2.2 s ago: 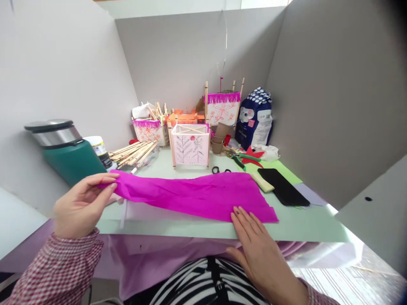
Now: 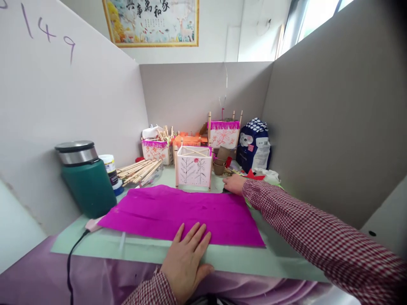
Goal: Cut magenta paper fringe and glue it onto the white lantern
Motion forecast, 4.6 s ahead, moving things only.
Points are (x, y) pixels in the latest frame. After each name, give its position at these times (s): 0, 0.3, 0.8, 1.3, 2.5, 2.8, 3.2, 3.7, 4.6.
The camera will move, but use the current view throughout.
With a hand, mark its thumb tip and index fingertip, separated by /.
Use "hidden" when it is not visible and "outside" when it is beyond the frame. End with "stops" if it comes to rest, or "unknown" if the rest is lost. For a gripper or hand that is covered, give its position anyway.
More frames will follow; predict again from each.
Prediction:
black-handled scissors: (226, 190) (232, 177) (219, 221) (210, 234) (286, 233) (274, 215) (244, 216) (241, 222) (240, 222)
right hand: (228, 187)/(228, 189) (242, 178)/(240, 176) (226, 227)/(229, 231) (215, 249)/(209, 233) (279, 242)/(273, 223) (273, 221)/(262, 208) (245, 215)/(238, 214) (241, 218)/(235, 219) (240, 220)/(234, 223)

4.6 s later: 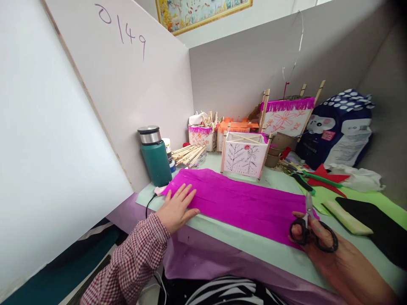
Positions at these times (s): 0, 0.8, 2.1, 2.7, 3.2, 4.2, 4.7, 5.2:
black-handled scissors: (311, 224) outside outside outside outside (394, 297) stops
left hand: (198, 210)/(197, 191) (310, 244)/(306, 231) (315, 248)/(302, 235) (313, 247)/(307, 241) (317, 242)/(323, 240) (330, 296)/(333, 260) stops
right hand: (312, 221)/(300, 222) outside/(387, 262) outside/(401, 287) outside/(403, 287) outside/(395, 290) outside/(379, 284) outside/(375, 282) outside/(375, 286)

